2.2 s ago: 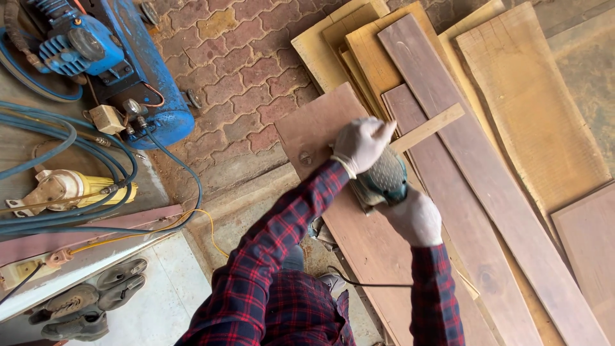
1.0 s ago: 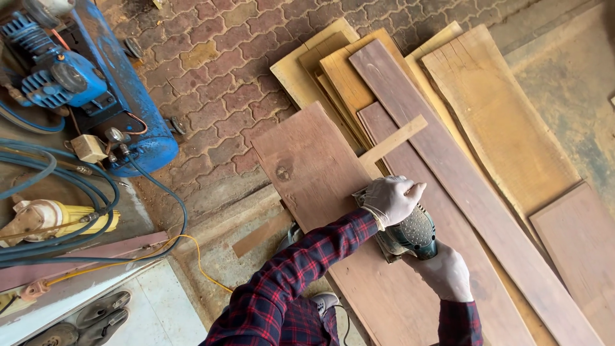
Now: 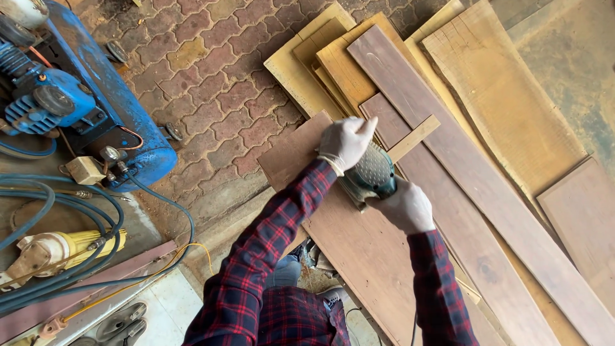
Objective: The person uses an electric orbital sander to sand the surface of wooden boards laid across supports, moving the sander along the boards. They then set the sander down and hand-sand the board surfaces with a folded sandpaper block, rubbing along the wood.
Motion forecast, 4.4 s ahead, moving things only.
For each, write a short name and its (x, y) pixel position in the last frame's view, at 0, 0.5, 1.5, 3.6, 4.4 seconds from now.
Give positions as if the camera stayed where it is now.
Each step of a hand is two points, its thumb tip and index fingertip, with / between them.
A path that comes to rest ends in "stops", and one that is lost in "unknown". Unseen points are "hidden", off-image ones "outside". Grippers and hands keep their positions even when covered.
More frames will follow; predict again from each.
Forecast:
teal electric orbital sander: (370, 173) (334, 146) (445, 312) hidden outside
folded blue and tan sandpaper block: hidden hidden hidden (290, 219) (405, 317)
crumpled blue sandpaper pad: hidden hidden hidden (270, 204) outside
left hand: (374, 119)/(361, 140) (342, 87)/(337, 104) outside/(528, 339) (273, 216)/(272, 210) (400, 324)/(408, 322)
right hand: (367, 202)/(380, 190) (337, 171)/(351, 156) outside unknown

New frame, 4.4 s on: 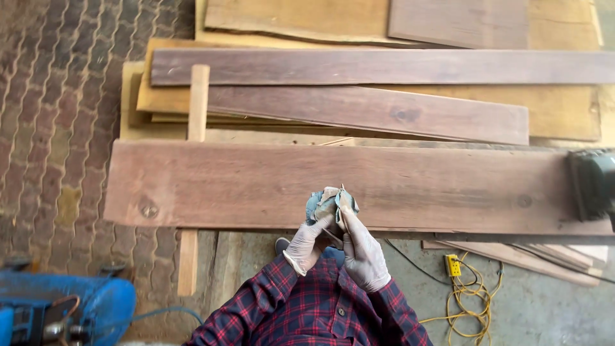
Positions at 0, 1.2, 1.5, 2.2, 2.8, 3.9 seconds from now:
folded blue and tan sandpaper block: (324, 206) (348, 164) (355, 154) (351, 136) (344, 165) (373, 176)
crumpled blue sandpaper pad: (344, 203) (437, 159) (470, 158) (416, 166) (379, 181) (430, 174)
left hand: (321, 213)/(335, 206) (342, 177)/(353, 156) (352, 172)/(363, 148) (346, 155)/(349, 139) (338, 173)/(342, 161) (363, 215)/(380, 173)
right hand: (346, 235)/(347, 208) (411, 180)/(423, 155) (444, 180)/(441, 159) (405, 187)/(404, 166) (388, 197)/(398, 170) (425, 201)/(441, 164)

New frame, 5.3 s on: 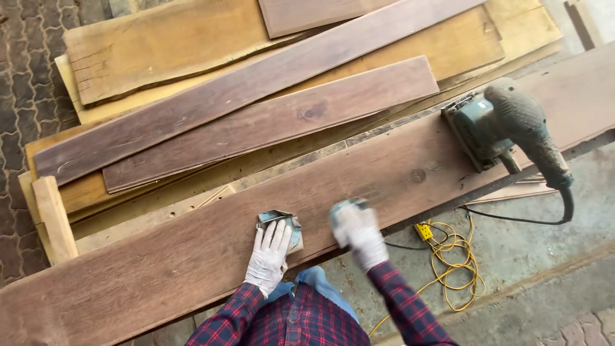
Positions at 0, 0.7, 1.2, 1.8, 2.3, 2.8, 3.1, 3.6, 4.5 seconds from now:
folded blue and tan sandpaper block: (281, 231) (315, 221) (277, 221) (273, 223) (272, 219) (316, 196) (352, 175) (331, 199) (307, 212)
crumpled blue sandpaper pad: (350, 214) (418, 199) (349, 199) (394, 151) (411, 143) (434, 193) (456, 210) (455, 201) (379, 244)
left hand: (285, 258)/(289, 227) (309, 252)/(318, 221) (275, 246)/(287, 218) (273, 248)/(285, 218) (273, 246)/(283, 216) (309, 222)/(323, 194) (346, 199)/(362, 175) (322, 223)/(343, 201) (300, 235)/(318, 212)
right hand: (355, 235)/(345, 211) (402, 217)/(411, 194) (351, 212)/(350, 188) (382, 165)/(377, 161) (389, 151)/(385, 144) (413, 205)/(422, 189) (428, 222)/(431, 208) (428, 207)/(436, 193) (374, 253)/(381, 233)

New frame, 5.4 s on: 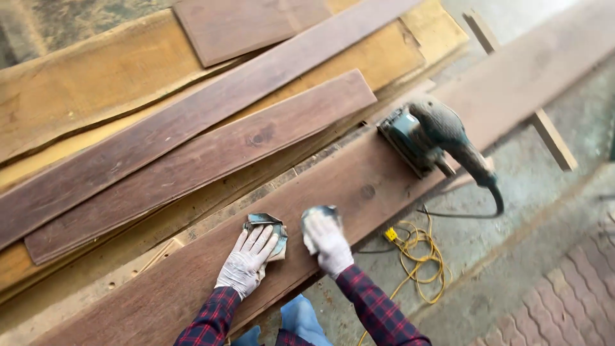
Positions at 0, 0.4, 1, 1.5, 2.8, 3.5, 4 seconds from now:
folded blue and tan sandpaper block: (266, 235) (265, 245) (259, 245) (258, 244) (271, 250) (188, 299) (173, 301)
crumpled blue sandpaper pad: (320, 221) (306, 204) (340, 161) (377, 174) (360, 207) (299, 201) (280, 221)
left hand: (263, 262)/(276, 234) (258, 276)/(273, 242) (254, 278)/(267, 243) (254, 276)/(267, 242) (266, 284)/(277, 249) (194, 331)/(195, 296) (182, 331)/(181, 296)
right hand: (330, 230)/(322, 209) (324, 207)/(312, 185) (332, 179)/(320, 166) (362, 186)/(358, 172) (358, 222)/(348, 205) (286, 208)/(291, 208) (276, 238)/(268, 218)

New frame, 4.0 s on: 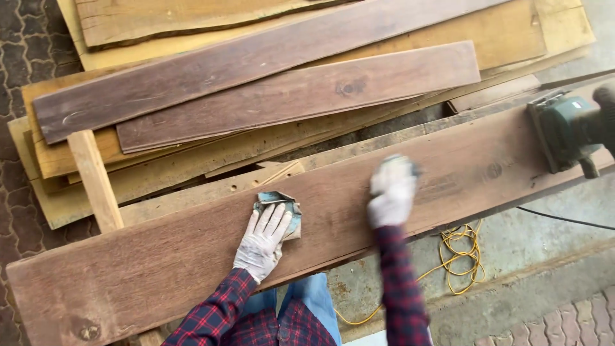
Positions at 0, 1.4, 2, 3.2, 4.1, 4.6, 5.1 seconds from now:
folded blue and tan sandpaper block: (279, 214) (374, 178) (372, 178) (368, 173) (355, 175) (351, 179) (362, 189)
crumpled blue sandpaper pad: (396, 172) (461, 204) (374, 232) (452, 216) (450, 185) (462, 173) (492, 183)
left hand: (280, 243)/(289, 212) (361, 204)/(386, 181) (358, 202)/(382, 179) (356, 198)/(379, 176) (338, 198)/(367, 178) (335, 204)/(361, 181) (349, 215)/(377, 190)
right hand: (383, 188)/(386, 166) (435, 215)/(445, 198) (374, 253)/(376, 225) (426, 228)/(430, 212) (430, 201)/(423, 195) (441, 190)/(441, 172) (476, 191)/(473, 178)

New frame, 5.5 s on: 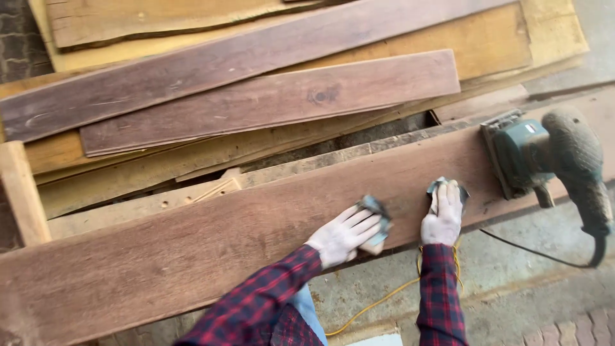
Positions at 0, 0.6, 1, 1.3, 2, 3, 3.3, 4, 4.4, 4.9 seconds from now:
folded blue and tan sandpaper block: (371, 223) (315, 256) (212, 261) (195, 266) (192, 263) (254, 229) (253, 226) (253, 224) (254, 247) (246, 248)
crumpled blue sandpaper pad: (447, 194) (406, 180) (382, 200) (231, 232) (350, 192) (293, 260) (274, 269) (315, 266) (301, 275) (284, 291)
left hand: (351, 251)/(379, 223) (303, 285)/(324, 258) (209, 290)/(221, 263) (190, 297)/(199, 268) (190, 293)/(195, 263) (248, 255)/(260, 231) (248, 254)/(258, 227) (253, 251)/(264, 225) (246, 276)/(264, 252) (236, 275)/(252, 250)
right hand: (431, 199)/(436, 185) (397, 192)/(390, 181) (366, 203)/(361, 191) (244, 247)/(226, 226) (315, 210)/(302, 189) (289, 284)/(276, 261) (281, 294)/(267, 269) (314, 287)/(300, 266) (300, 294)/(293, 273) (288, 308)/(283, 281)

